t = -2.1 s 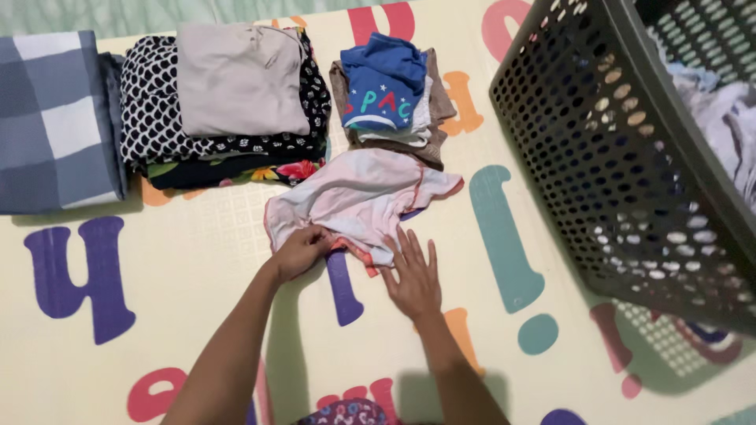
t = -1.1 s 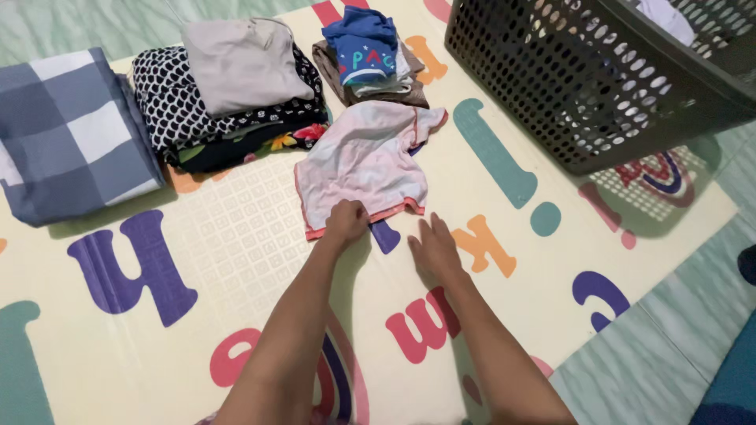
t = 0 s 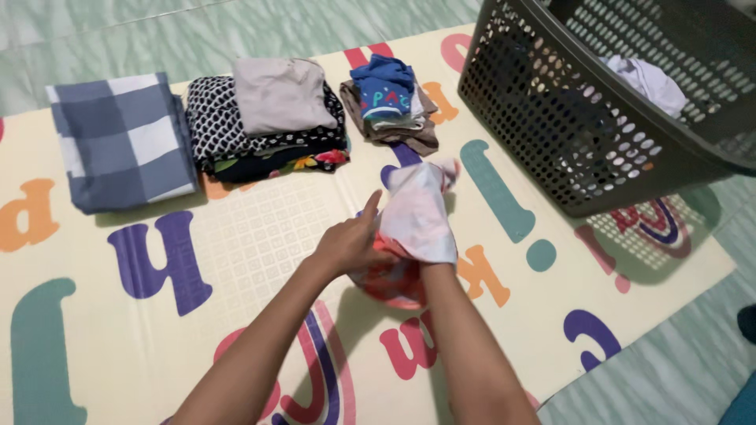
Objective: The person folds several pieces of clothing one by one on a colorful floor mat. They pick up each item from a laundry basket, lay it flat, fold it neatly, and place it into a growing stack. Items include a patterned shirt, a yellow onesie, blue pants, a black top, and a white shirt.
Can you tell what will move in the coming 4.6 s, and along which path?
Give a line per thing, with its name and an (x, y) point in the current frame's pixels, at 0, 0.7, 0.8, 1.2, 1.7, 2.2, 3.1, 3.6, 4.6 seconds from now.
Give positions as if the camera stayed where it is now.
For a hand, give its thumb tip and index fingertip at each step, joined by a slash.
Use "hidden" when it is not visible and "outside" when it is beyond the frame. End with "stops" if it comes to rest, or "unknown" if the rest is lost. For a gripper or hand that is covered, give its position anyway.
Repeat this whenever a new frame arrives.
orange elephant-print baby shirt: (411, 230) (424, 199) (421, 202) (398, 211) (299, 217) (390, 225) (378, 205) (402, 193) (414, 197)
left hand: (391, 261)/(376, 193) (419, 295)/(420, 289) (428, 285)/(430, 294) (376, 199)/(390, 199) (259, 178)/(282, 173) (296, 180)/(317, 183) (324, 221)/(310, 219) (320, 160)/(320, 170) (293, 164)/(293, 170)
right hand: (417, 183)/(401, 174) (424, 172)/(404, 161) (419, 168)/(399, 159) (416, 165)/(394, 159) (443, 201)/(421, 209) (515, 188)/(513, 183) (438, 208)/(443, 208) (493, 145)/(493, 144) (532, 142)/(529, 137)

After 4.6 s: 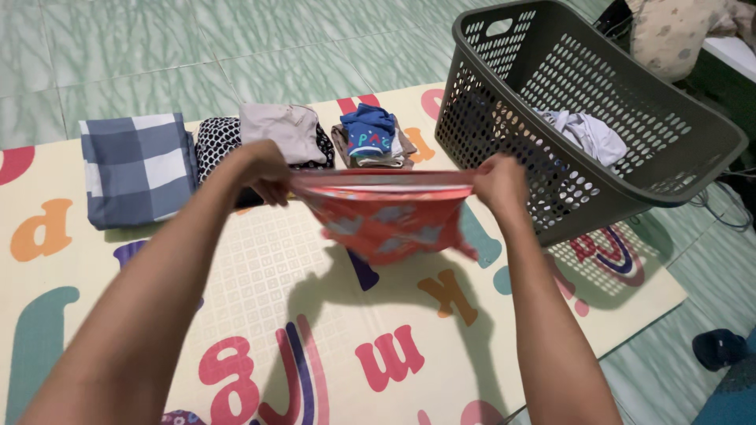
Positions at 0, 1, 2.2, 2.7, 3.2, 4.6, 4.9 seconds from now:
orange elephant-print baby shirt: (387, 215) (359, 257) (367, 249) (372, 250) (360, 244) (363, 261) (362, 262)
left hand: (286, 184)/(285, 189) (325, 301)/(312, 274) (326, 272)/(316, 245) (339, 192)/(324, 188) (327, 205)/(328, 192) (319, 223)/(318, 237) (324, 228)/(314, 241)
right hand: (486, 171)/(484, 167) (364, 298)/(371, 273) (395, 288)/(405, 266) (421, 229)/(417, 208) (429, 244)/(430, 236) (348, 259)/(358, 238) (346, 260)/(358, 238)

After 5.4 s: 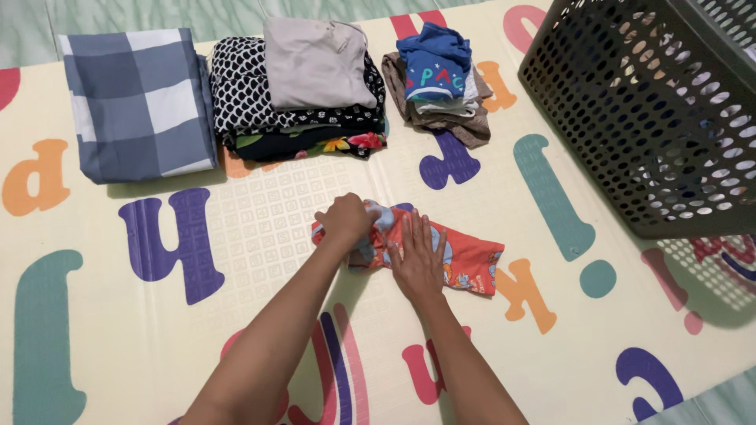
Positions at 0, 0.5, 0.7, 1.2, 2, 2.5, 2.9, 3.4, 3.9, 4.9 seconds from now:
left hand: (372, 212)/(358, 214) (367, 212)/(359, 214) (371, 212)/(363, 217) (355, 208)/(354, 207) (373, 224)/(372, 214) (357, 180)/(356, 188) (339, 182)/(336, 179) (354, 248)/(347, 239) (327, 241)/(330, 239) (372, 215)/(357, 217)
right hand: (390, 242)/(406, 214) (390, 243)/(406, 215) (390, 243)/(406, 215) (389, 244)/(404, 216) (390, 244)/(404, 215) (391, 243)/(405, 215) (388, 242)/(403, 215) (360, 253)/(373, 247) (385, 258)/(388, 255) (424, 215)/(397, 207)

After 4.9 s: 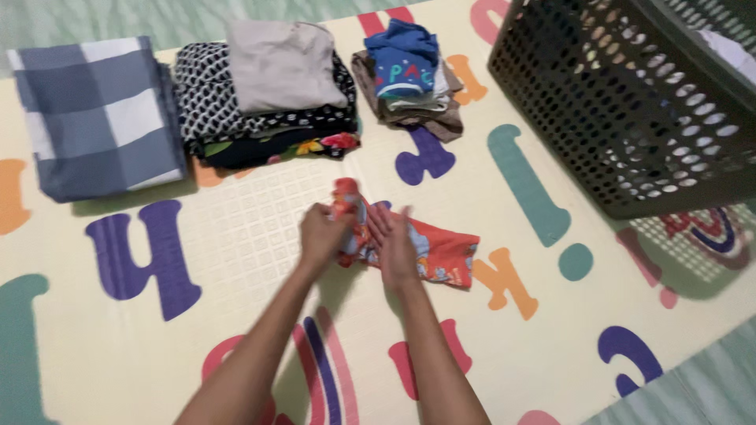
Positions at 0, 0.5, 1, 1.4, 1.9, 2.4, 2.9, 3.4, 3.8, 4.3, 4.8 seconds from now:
orange elephant-print baby shirt: (404, 246) (439, 248) (431, 249) (447, 112) (388, 43) (405, 34) stops
yellow printed baby shirt: hidden hidden hidden hidden hidden (623, 19) (562, 85) outside outside (454, 67) (410, 236)
left hand: (352, 212)/(337, 215) (425, 238)/(409, 208) (408, 229)/(397, 227) (415, 155)/(407, 156) (390, 104)/(381, 109) outside (578, 78)/(561, 75) outside outside (372, 18)/outside (344, 140)/(341, 124)
right hand: (405, 209)/(377, 203) (471, 234)/(493, 236) (451, 238)/(451, 242) (462, 94)/(456, 84) (400, 43)/(397, 10) outside (541, 121)/(544, 121) outside outside (541, 53)/(545, 53) (488, 140)/(491, 158)

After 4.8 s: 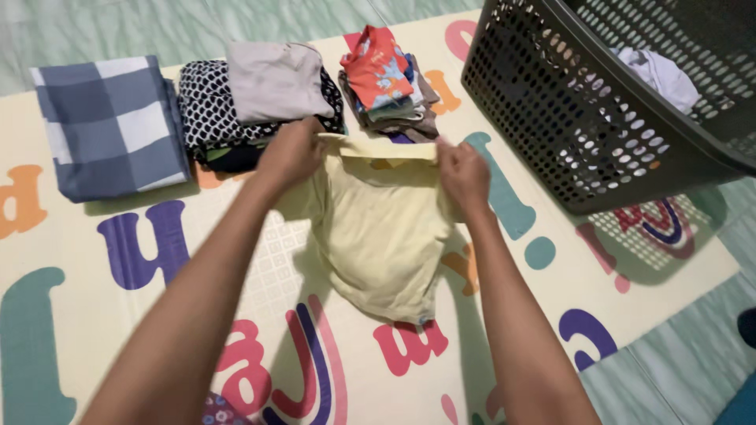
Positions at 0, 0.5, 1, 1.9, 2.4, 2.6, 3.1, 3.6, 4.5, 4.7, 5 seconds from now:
yellow printed baby shirt: (378, 224) (357, 201) (353, 228) (373, 242) (315, 239) (269, 219) (405, 216) (393, 204) (383, 196) (401, 174) (408, 170)
left hand: (320, 147)/(317, 133) (359, 275)/(358, 270) (393, 264)/(396, 268) (323, 209)/(325, 197) (260, 154)/(265, 144) (224, 138)/(229, 125) (340, 246)/(346, 237) (345, 233)/(347, 207) (327, 131)/(328, 114) (314, 106)/(319, 113) (339, 80)/(333, 89)
right hand: (440, 142)/(446, 156) (400, 284)/(400, 257) (367, 230)/(365, 224) (413, 224)/(398, 214) (351, 243)/(342, 245) (388, 249)/(381, 253) (519, 173)/(507, 172) (441, 231)/(445, 214) (514, 167)/(505, 164) (514, 146)/(499, 143) (536, 150)/(526, 148)

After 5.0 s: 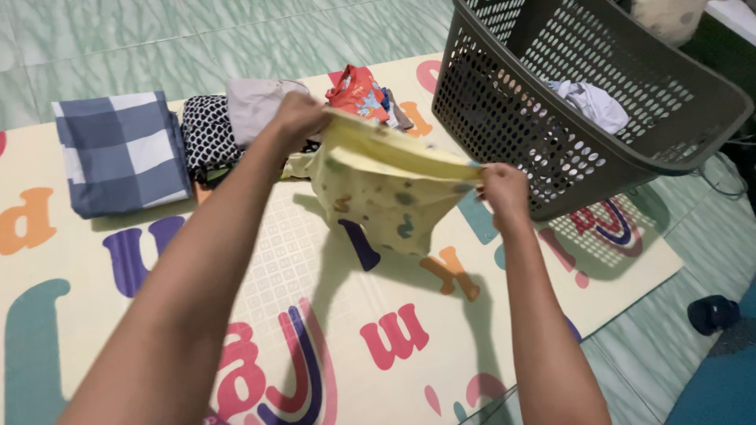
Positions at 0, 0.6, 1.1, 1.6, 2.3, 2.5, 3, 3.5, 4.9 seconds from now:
yellow printed baby shirt: (384, 183) (372, 228) (347, 235) (354, 238) stops
left hand: (329, 117)/(324, 124) (297, 180)/(301, 172) (400, 293)/(397, 279) (396, 259)/(399, 255) (429, 282)/(431, 278) (429, 302)/(433, 293) (324, 315)/(329, 302) (299, 295)/(299, 289) (298, 219)/(293, 196)
right hand: (488, 171)/(480, 170) (352, 276)/(342, 261) (421, 291)/(429, 280) (444, 276)/(439, 274) (441, 278)/(441, 264) (448, 293)/(445, 284) (442, 301)/(441, 296) (448, 281)/(450, 269) (394, 191)/(404, 185)

